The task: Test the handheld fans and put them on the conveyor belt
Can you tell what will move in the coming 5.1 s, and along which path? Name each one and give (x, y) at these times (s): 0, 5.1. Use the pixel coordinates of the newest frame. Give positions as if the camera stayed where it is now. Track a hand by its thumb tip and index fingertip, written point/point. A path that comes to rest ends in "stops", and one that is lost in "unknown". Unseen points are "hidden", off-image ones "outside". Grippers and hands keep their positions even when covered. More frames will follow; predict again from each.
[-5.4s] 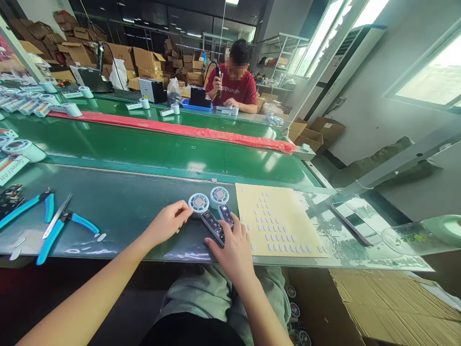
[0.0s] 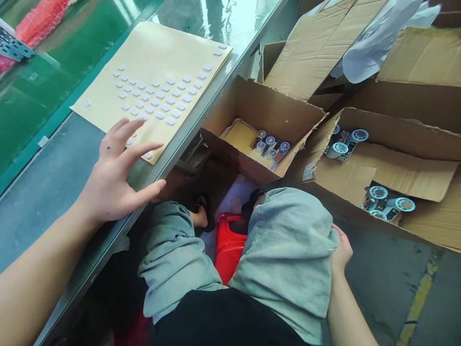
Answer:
open cardboard box with fans: (389, 178) (399, 164)
right hand: (335, 221)/(329, 220) (369, 181)/(361, 180)

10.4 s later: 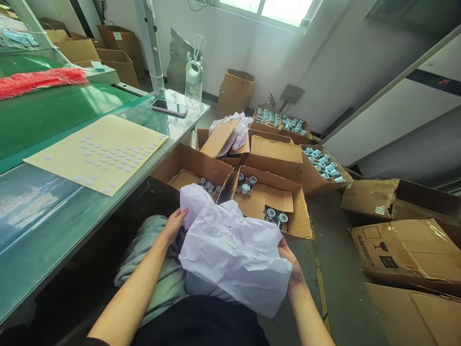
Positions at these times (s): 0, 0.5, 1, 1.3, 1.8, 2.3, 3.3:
crumpled white paper sheet: (234, 250) (205, 252) (206, 252) (221, 232) (233, 201) (262, 202) (280, 200)
left hand: (188, 209)/(191, 209) (146, 225)/(139, 225) (194, 269)/(185, 265) (204, 239)/(190, 229) (189, 193)/(184, 172) (224, 177)/(217, 161) (266, 181)/(263, 177)

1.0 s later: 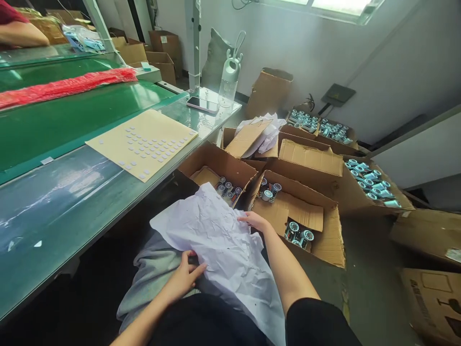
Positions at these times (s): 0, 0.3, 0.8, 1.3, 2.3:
crumpled white paper sheet: (220, 250) (238, 234) (259, 204) (293, 212) (308, 213)
left hand: (208, 265)/(199, 257) (221, 237)/(207, 224) (214, 188)/(211, 167) (254, 177)/(247, 159) (293, 189)/(291, 185)
right hand: (239, 212)/(239, 214) (266, 196)/(267, 195) (312, 207)/(315, 189) (365, 222)/(361, 226) (338, 208)/(334, 207)

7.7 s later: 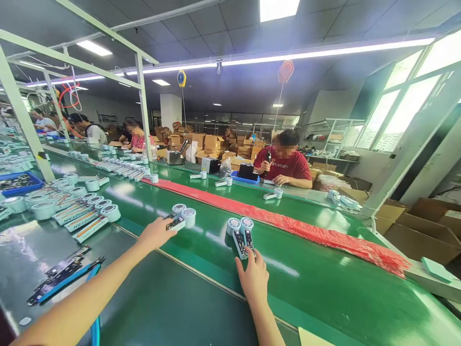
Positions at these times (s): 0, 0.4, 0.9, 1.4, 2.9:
light blue handheld fan: (175, 215) (142, 308) (144, 318) (155, 304) hidden
light blue handheld fan: (183, 221) (156, 330) (160, 342) stops
pair of light blue handheld fans: (241, 235) (243, 240) outside outside hidden
left hand: (175, 231)/(173, 226) outside/(144, 333) (134, 325)/(144, 311) (149, 315)/(155, 301) unknown
right hand: (241, 257)/(246, 248) (244, 252)/(249, 246) outside outside unknown

